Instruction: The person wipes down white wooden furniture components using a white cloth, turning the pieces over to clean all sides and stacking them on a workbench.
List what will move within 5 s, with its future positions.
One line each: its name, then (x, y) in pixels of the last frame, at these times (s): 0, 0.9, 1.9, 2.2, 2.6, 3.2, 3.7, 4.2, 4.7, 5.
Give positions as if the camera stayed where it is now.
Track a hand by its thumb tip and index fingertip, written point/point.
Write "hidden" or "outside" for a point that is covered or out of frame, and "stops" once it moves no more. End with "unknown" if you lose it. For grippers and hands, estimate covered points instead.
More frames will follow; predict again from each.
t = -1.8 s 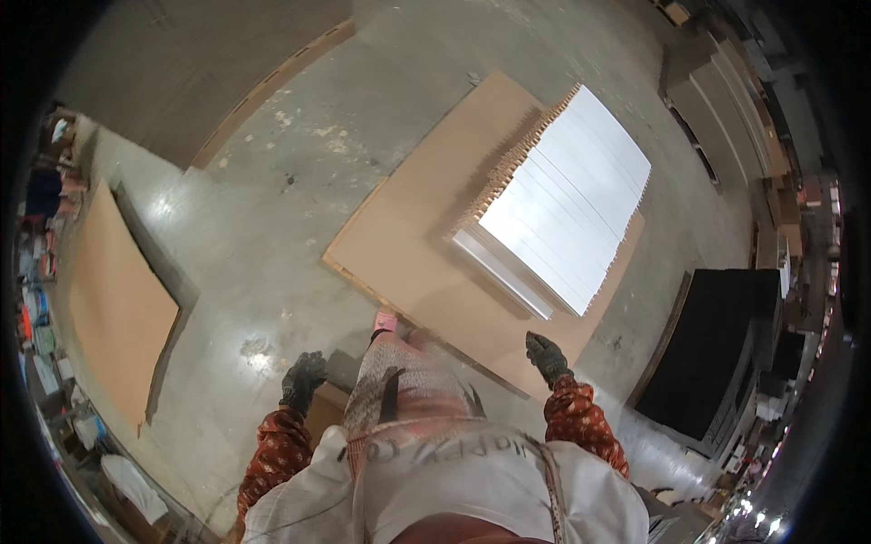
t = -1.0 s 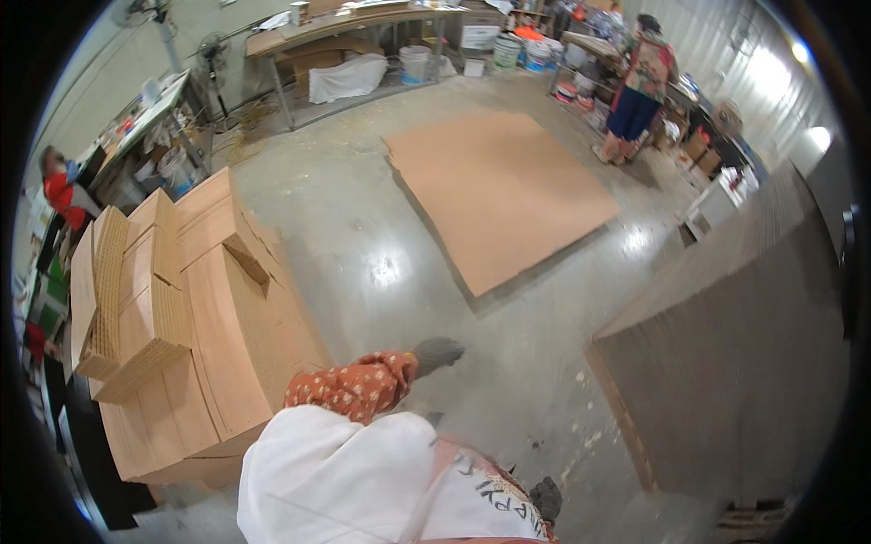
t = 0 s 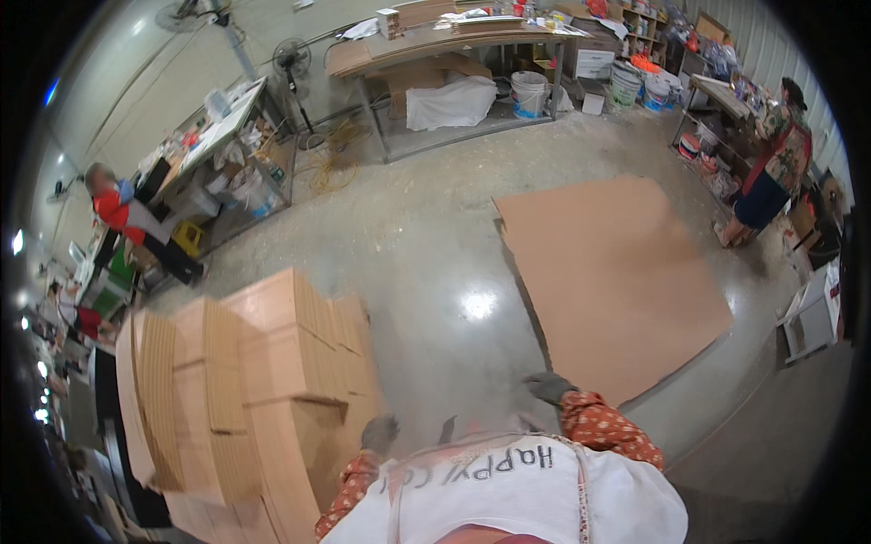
white cloth: (449, 20) (449, 20) (449, 20) (449, 20) (440, 33) (479, 0) (516, 30) (474, 29) (456, 47) (392, 34)
left hand: (390, 415)/(394, 415) (351, 229)/(355, 234) (421, 48)/(421, 48) (461, 30)/(460, 23) (463, 33)/(461, 28) (464, 34)/(463, 26) (467, 33)/(467, 25) (481, 19)/(474, 15) (462, 36)/(454, 28) (410, 26)/(403, 23)
right hand: (527, 387)/(526, 379) (442, 168)/(446, 174) (496, 53)/(498, 55) (490, 15)/(492, 12) (440, 23)/(443, 15) outside (515, 27)/(516, 22) (475, 17)/(471, 14) (496, 31)/(490, 24) (493, 27)/(487, 20)

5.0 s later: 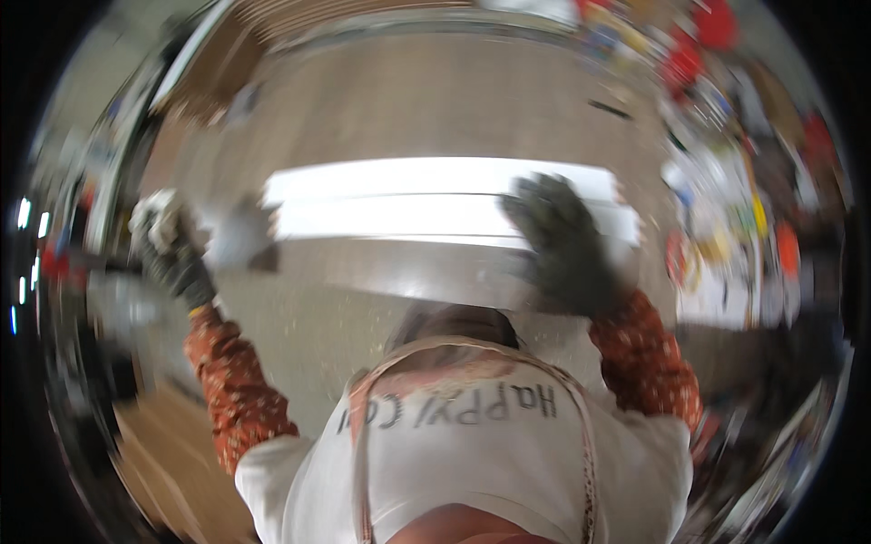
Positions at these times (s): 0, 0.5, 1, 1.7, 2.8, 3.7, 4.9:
white cloth: (161, 218) (257, 150) stops
white wooden slat with dowels: (449, 215) (449, 215) (460, 227) (478, 208) (511, 196) (502, 198) (471, 197)
small metal scraper blade: hidden hidden hidden (628, 336) (352, 262) (375, 253) (518, 353)
left hand: (174, 222)/(153, 215) (338, 250)/(346, 209) (330, 248)/(329, 199) (349, 262)/(337, 210) (413, 253)/(389, 205) (412, 253)/(389, 207) (367, 225)/(384, 190)
right hand: (506, 262)/(512, 201) (739, 308)/(748, 304) (759, 274)/(763, 272) (599, 367)/(604, 319) (354, 298)/(355, 279) (390, 291)/(400, 279) (510, 370)/(507, 355)

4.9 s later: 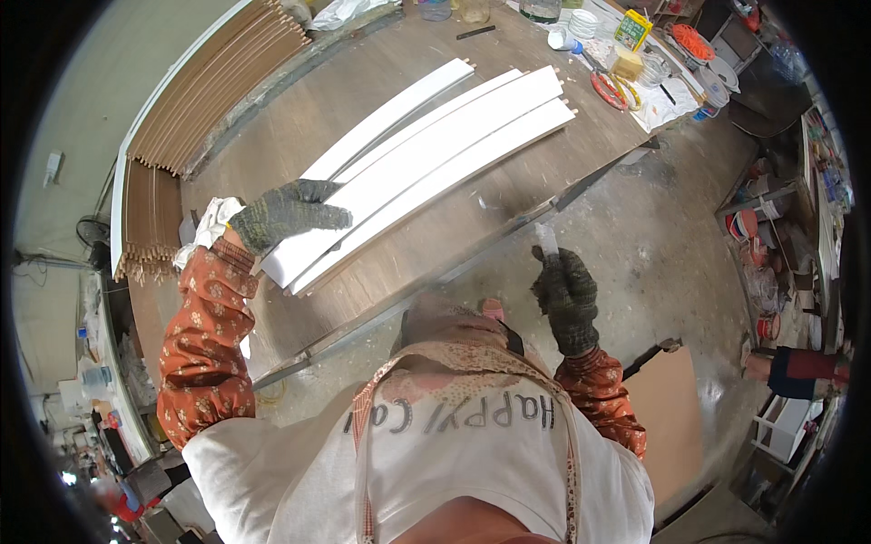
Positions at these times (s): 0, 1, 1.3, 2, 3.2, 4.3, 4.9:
white cloth: (211, 224) (211, 224) (211, 224) (221, 279) (439, 190) (581, 122) (592, 153)
white wooden slat with dowels: (415, 163) (397, 197) (390, 201) (389, 221) (389, 221) (212, 322) (229, 270)
white wooden slat with dowels: (435, 186) (435, 186) (435, 186) (435, 186) (435, 186) (435, 186) (384, 195)
small metal scraper blade: (547, 242) (521, 131) (493, 95) (432, 80) (411, 61) (698, 5) (675, 29)
left hand: (346, 222)/(342, 196) (448, 209)/(420, 161) (347, 294)/(304, 262) (222, 260)/(215, 257) (377, 260)/(340, 206) (248, 355)/(233, 348) (356, 266)/(331, 230)
right hand: (552, 260)/(540, 252) (524, 151)/(497, 146) (493, 117)/(474, 113) (442, 99)/(428, 98) (434, 93)/(428, 66) (601, 69)/(599, 62) (651, 93)/(641, 87)

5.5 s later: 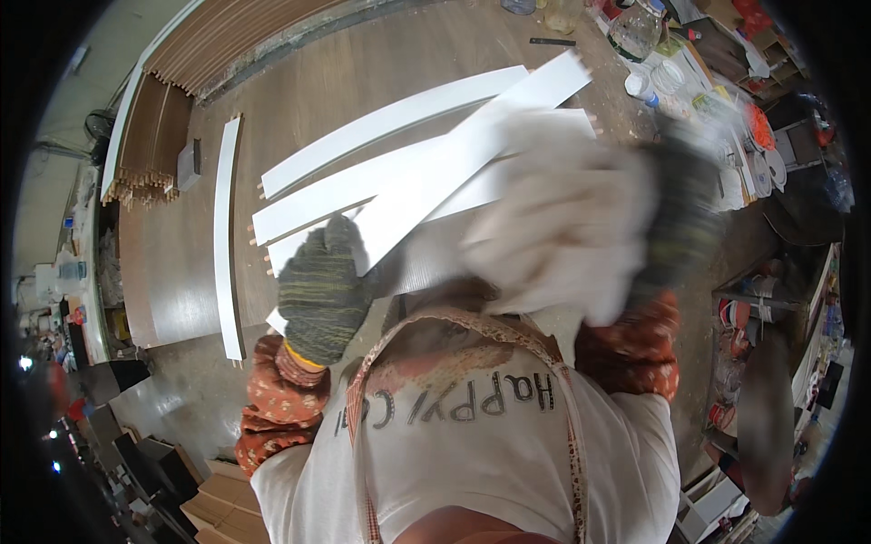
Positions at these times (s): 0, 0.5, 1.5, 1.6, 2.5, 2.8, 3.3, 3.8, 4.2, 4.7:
white cloth: (565, 218) (572, 66) (386, 118) (367, 139) (441, 76) stops
white wooden slat with dowels: (435, 170) (389, 158) (337, 206) (343, 214) (315, 140) (320, 140) (330, 142) (198, 154) (207, 175) (192, 233)
small metal scraper blade: hidden hidden hidden hidden outside (381, 228) (392, 223) (677, 124) (733, 150) hidden
left hand: (371, 272)/(339, 222) (375, 333)/(365, 296) (300, 158)/(305, 137) (301, 148)/(301, 127) (336, 128)/(293, 120) (340, 129)/(291, 107) (328, 121)/(339, 97) (247, 201)/(224, 172) (220, 233)/(189, 193) (158, 245)/(147, 225)
right hand: (627, 179)/(617, 141) (566, 29)/(572, 21) (384, 101)/(385, 79) (365, 127)/(364, 103) (572, 21)/(564, 2) (420, 257)/(396, 227) (426, 239)/(413, 217) (673, 150)/(674, 135) (734, 162)/(732, 161) (510, 64)/(494, 22)

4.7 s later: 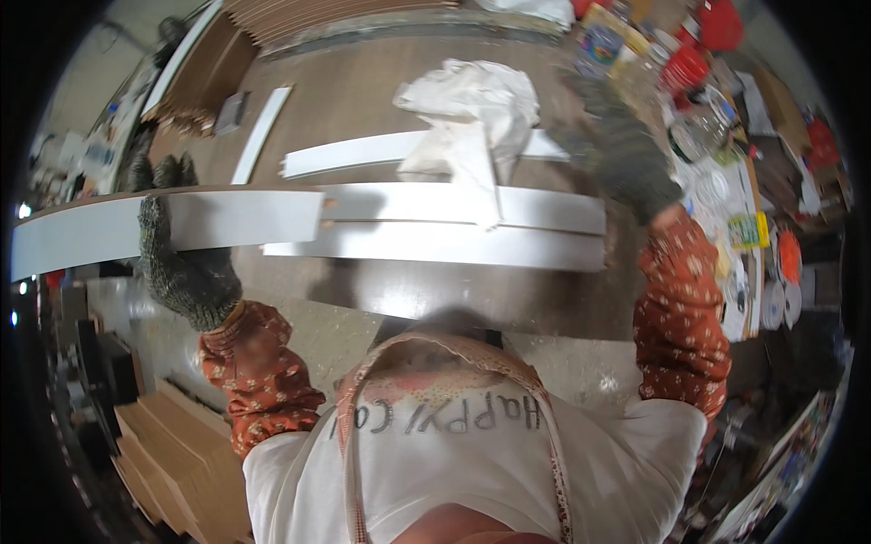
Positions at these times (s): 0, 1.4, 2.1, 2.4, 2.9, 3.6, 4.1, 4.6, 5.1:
white cloth: (472, 120) (472, 120) (472, 120) (472, 120) (472, 120) (472, 120) (575, 98) (236, 251) (436, 136)
white wooden slat with dowels: (170, 222) (190, 292) (235, 290) (222, 301) (219, 310) (219, 304) (232, 307) (199, 318) (131, 281)
gray sanding block: (231, 112) (320, 37) (293, 207) (293, 178) (279, 188) (339, 92) (398, 73) stops
left hand: (149, 207)/(150, 177) (163, 314)/(151, 305) (219, 288)/(216, 272) (211, 307)/(201, 291) (213, 309)/(206, 293) (220, 306)/(210, 293) (250, 284)/(246, 273) (248, 287)/(222, 273) (160, 308)/(163, 287)
right hand: (559, 133)/(559, 81) (318, 61)/(313, 33) (291, 261)/(270, 211) (305, 223)/(273, 175) (279, 251)/(251, 207) (337, 121)/(330, 69) (572, 71)/(596, 60) (297, 268)/(263, 249) (482, 104)/(481, 73)

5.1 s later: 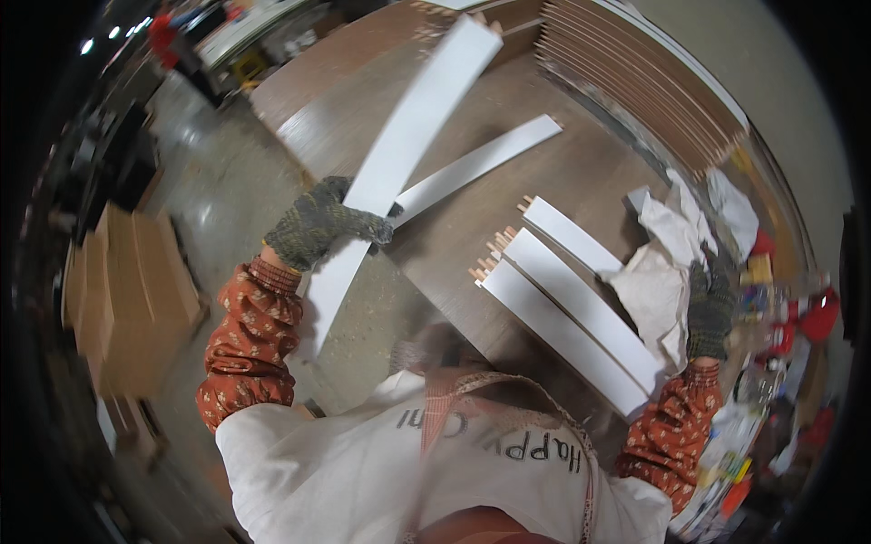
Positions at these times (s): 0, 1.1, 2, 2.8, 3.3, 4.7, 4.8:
white cloth: (663, 265) (627, 256) (650, 306) (744, 243) (697, 319) stops
white wooden slat with dowels: (384, 170) (502, 172) (528, 198) stops
white wooden slat with dowels: (565, 333) (565, 333) (565, 333) (606, 271) (653, 186) (636, 301) (635, 300)
left hand: (390, 228)/(389, 208) (505, 194)/(508, 155) (582, 311)/(598, 276) (536, 294)/(532, 308) (618, 254)/(613, 243) (651, 326)/(627, 298) (648, 325)/(631, 298)
right hand: (700, 268)/(705, 251) (650, 312)/(667, 290) (665, 324)/(676, 294) (727, 273)/(741, 244) (756, 407)/(760, 407) (634, 391)/(623, 391) (632, 389)/(622, 389)

